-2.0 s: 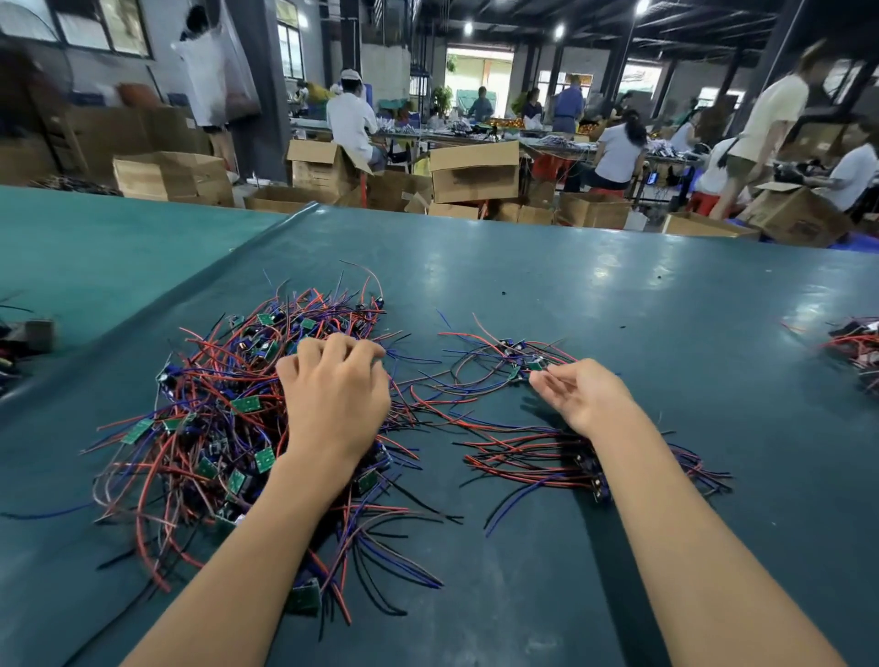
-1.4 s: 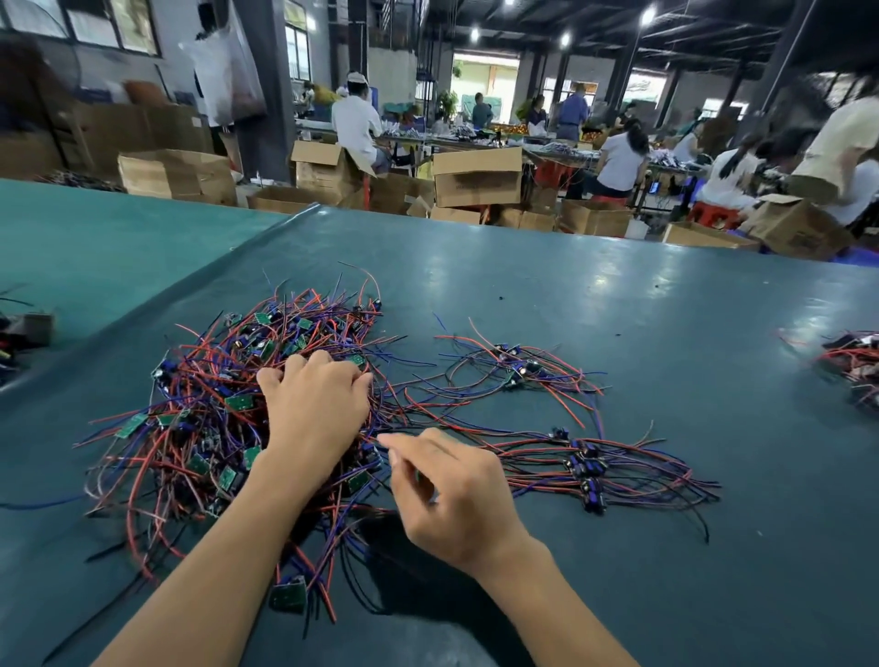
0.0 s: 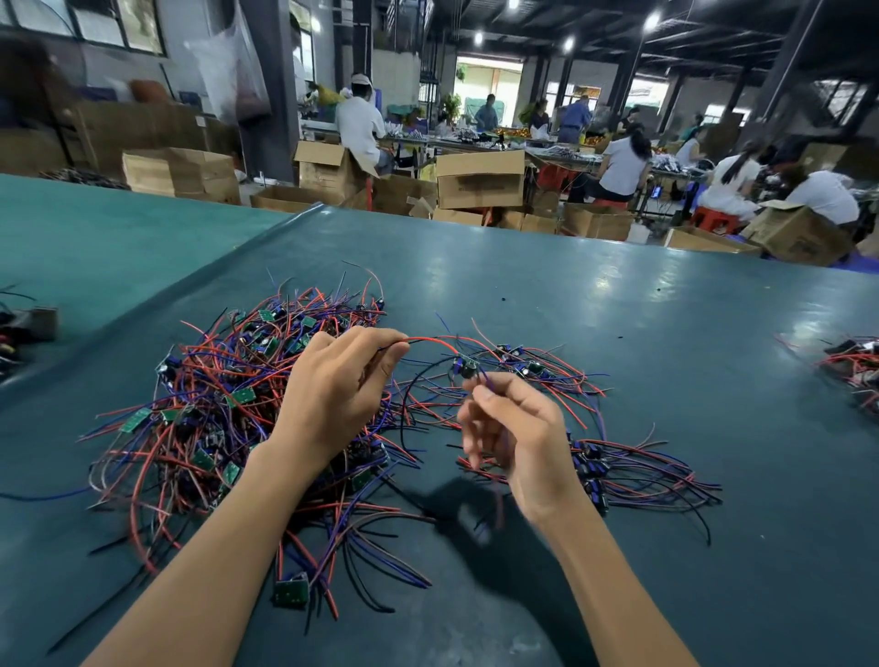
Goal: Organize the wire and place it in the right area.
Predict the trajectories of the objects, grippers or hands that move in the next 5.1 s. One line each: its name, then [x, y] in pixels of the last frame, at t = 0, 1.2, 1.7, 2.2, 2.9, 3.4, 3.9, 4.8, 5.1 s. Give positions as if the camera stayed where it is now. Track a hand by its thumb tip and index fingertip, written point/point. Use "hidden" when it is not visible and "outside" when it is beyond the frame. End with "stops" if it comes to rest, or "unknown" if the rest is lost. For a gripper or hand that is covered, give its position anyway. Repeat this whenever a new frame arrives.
small circuit board with red and dark wires: [464, 367] [523, 370] [457, 385] [450, 405] [453, 442] [441, 454] [443, 448] [438, 450] [424, 468]
left hand: [398, 347]/[396, 340] [445, 372]/[445, 392] [449, 358]/[469, 360] [456, 376]/[464, 395] [454, 381]/[460, 397] [422, 361]/[423, 385] [391, 327]/[440, 347] [449, 376]/[455, 397] [435, 369]/[444, 391]
right hand: [476, 392]/[465, 391] [530, 367]/[500, 368] [464, 387]/[448, 406] [446, 400]/[429, 426] [451, 429]/[436, 456] [437, 442]/[422, 471] [444, 426]/[419, 450] [440, 438]/[422, 463] [423, 444]/[407, 482]

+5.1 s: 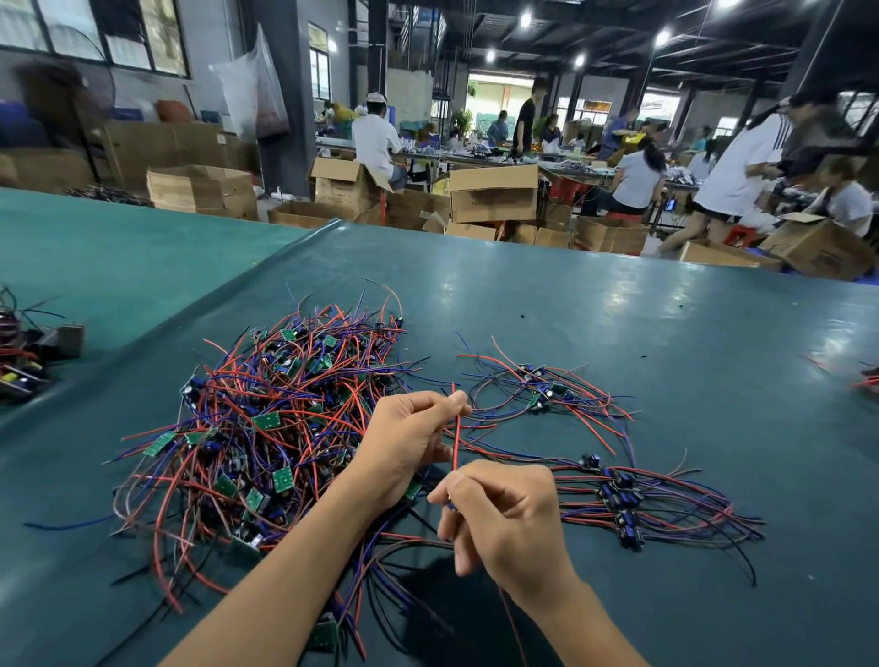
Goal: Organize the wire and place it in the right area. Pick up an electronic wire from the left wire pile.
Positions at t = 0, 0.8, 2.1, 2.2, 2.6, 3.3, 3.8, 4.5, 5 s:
small circuit board with red and dark wires: [453, 498] [477, 468] [459, 477] [497, 447] [515, 419] [485, 384] [482, 376] [421, 366] [415, 365]
left hand: [462, 393]/[470, 415] [413, 368]/[450, 386] [417, 348]/[449, 366] [417, 338]/[461, 368] [525, 435]/[512, 457] [487, 402]/[489, 417] [482, 378]/[497, 401] [429, 366]/[427, 384] [422, 366]/[432, 377]
right hand: [455, 475]/[438, 514] [478, 454]/[447, 474] [458, 463]/[436, 488] [494, 425]/[461, 443] [522, 399]/[492, 394] [490, 414]/[480, 405] [486, 418]/[462, 434] [464, 432]/[445, 469] [457, 456]/[455, 492]

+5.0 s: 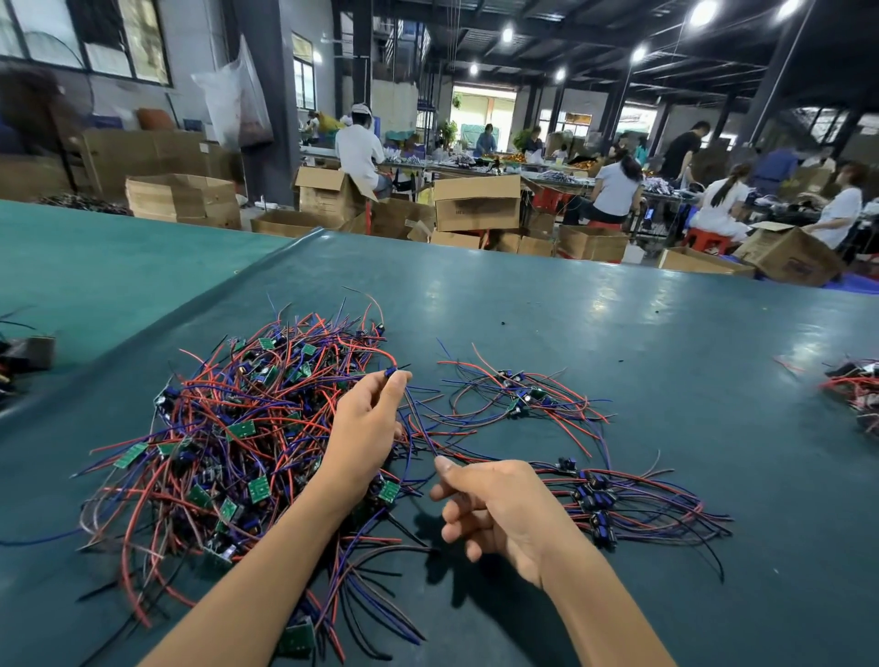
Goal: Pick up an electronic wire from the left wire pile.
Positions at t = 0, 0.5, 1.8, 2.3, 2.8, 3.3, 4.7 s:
small circuit board with red and dark wires: [391, 373] [394, 373] [471, 379] [569, 413] [583, 469] [573, 471] hidden
left hand: [400, 373]/[409, 384] [396, 372]/[413, 375] [473, 391]/[495, 392] [492, 431]/[499, 457] [493, 459]/[479, 474] [489, 466]/[477, 463] [380, 353]/[375, 354]
right hand: [432, 462]/[431, 498] [422, 482]/[422, 511] [541, 375]/[504, 394] [600, 392]/[575, 406] [691, 452]/[680, 450] [728, 464]/[734, 463] [461, 456]/[450, 449]

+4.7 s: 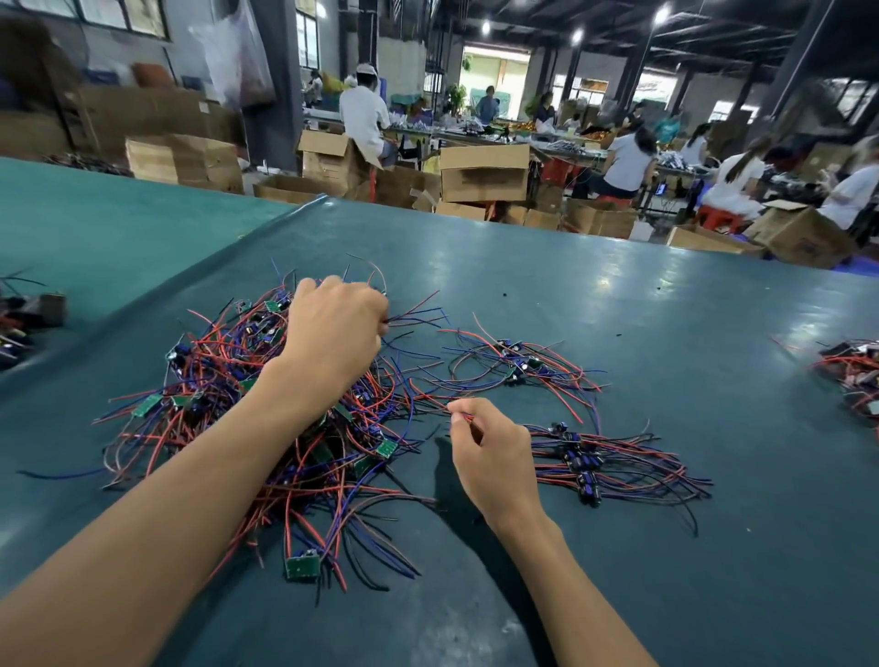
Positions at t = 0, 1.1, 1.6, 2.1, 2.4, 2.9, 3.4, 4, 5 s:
small circuit board with red, blue and black wires: hidden hidden [384, 345] [406, 345] [413, 399] [389, 407] [345, 266] [400, 323] [466, 404]
small circuit board with red, blue and black wires: hidden hidden [374, 350] [392, 356] [404, 411] [402, 408] [401, 403] [373, 450] [411, 497]
left hand: [381, 317]/[376, 318] [356, 365]/[376, 329] [418, 326]/[416, 322] [450, 309]/[447, 305] [463, 378]/[460, 377] [390, 415]/[387, 398] [331, 272]/[351, 273] [386, 358]/[398, 333] [469, 410]/[467, 414]
right hand: [457, 416]/[447, 410] [449, 423]/[438, 419] [448, 422]/[438, 415] [433, 415]/[432, 390] [408, 428]/[404, 410] [413, 399]/[407, 413] [409, 391]/[403, 411] [378, 429]/[380, 453] [467, 389]/[453, 401]

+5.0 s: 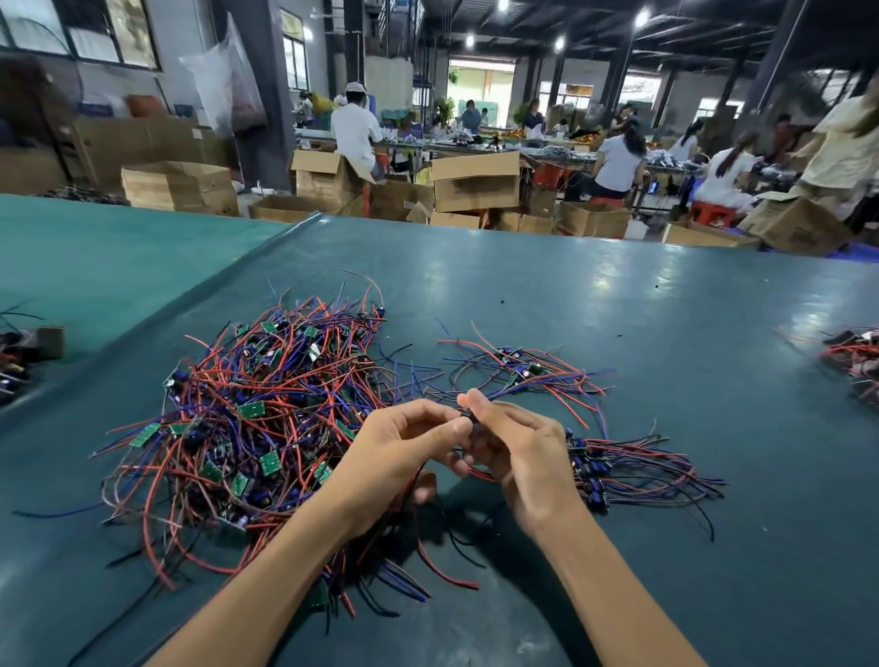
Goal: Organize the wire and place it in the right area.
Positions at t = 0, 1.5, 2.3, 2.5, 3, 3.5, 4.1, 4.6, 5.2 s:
small circuit board with red, blue and black wires: [467, 417] [539, 400] [461, 434] [487, 411] [544, 395] [576, 394] [524, 390] [515, 399] [573, 388]
left hand: [470, 423]/[468, 427] [473, 478]/[444, 487] [460, 442]/[464, 459] [469, 459]/[470, 471] [482, 493]/[476, 506] [475, 457]/[465, 502] [438, 404]/[445, 461] [438, 405]/[447, 457] [434, 417]/[433, 464]
right hand: [466, 401]/[454, 414] [532, 391]/[535, 406] [461, 418]/[451, 425] [485, 397]/[470, 412] [540, 380]/[525, 395] [576, 375]/[558, 381] [530, 391]/[506, 386] [520, 399]/[495, 403] [571, 371]/[585, 385]

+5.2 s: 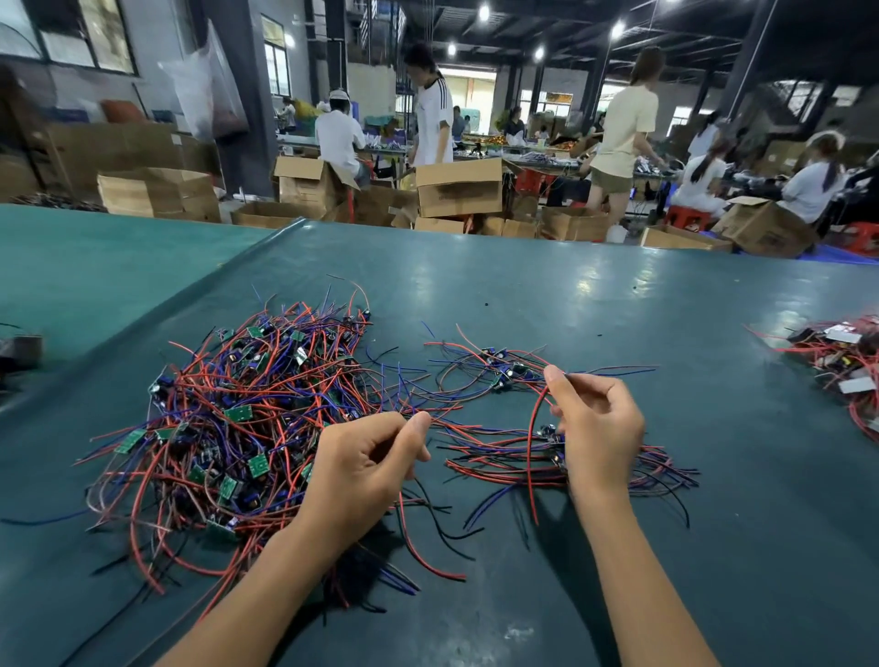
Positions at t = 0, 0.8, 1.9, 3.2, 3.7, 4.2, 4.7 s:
small circuit board with red, blue and black wires: [555, 385] [585, 391] [549, 436] hidden hidden hidden hidden
small circuit board with red, blue and black wires: [400, 495] [400, 495] [367, 462] [397, 422] [396, 450] [391, 466] [384, 478]
left hand: [422, 415]/[421, 461] [421, 417]/[415, 460] [345, 408]/[362, 416] [420, 411]/[419, 423] [390, 391]/[391, 396] [373, 383]/[372, 385] [358, 382]/[361, 380]
right hand: [553, 370]/[566, 383] [599, 377]/[609, 404] [373, 462]/[388, 439] [423, 419]/[415, 430] [408, 439]/[424, 461] [406, 471]/[430, 482] [403, 482]/[424, 491]

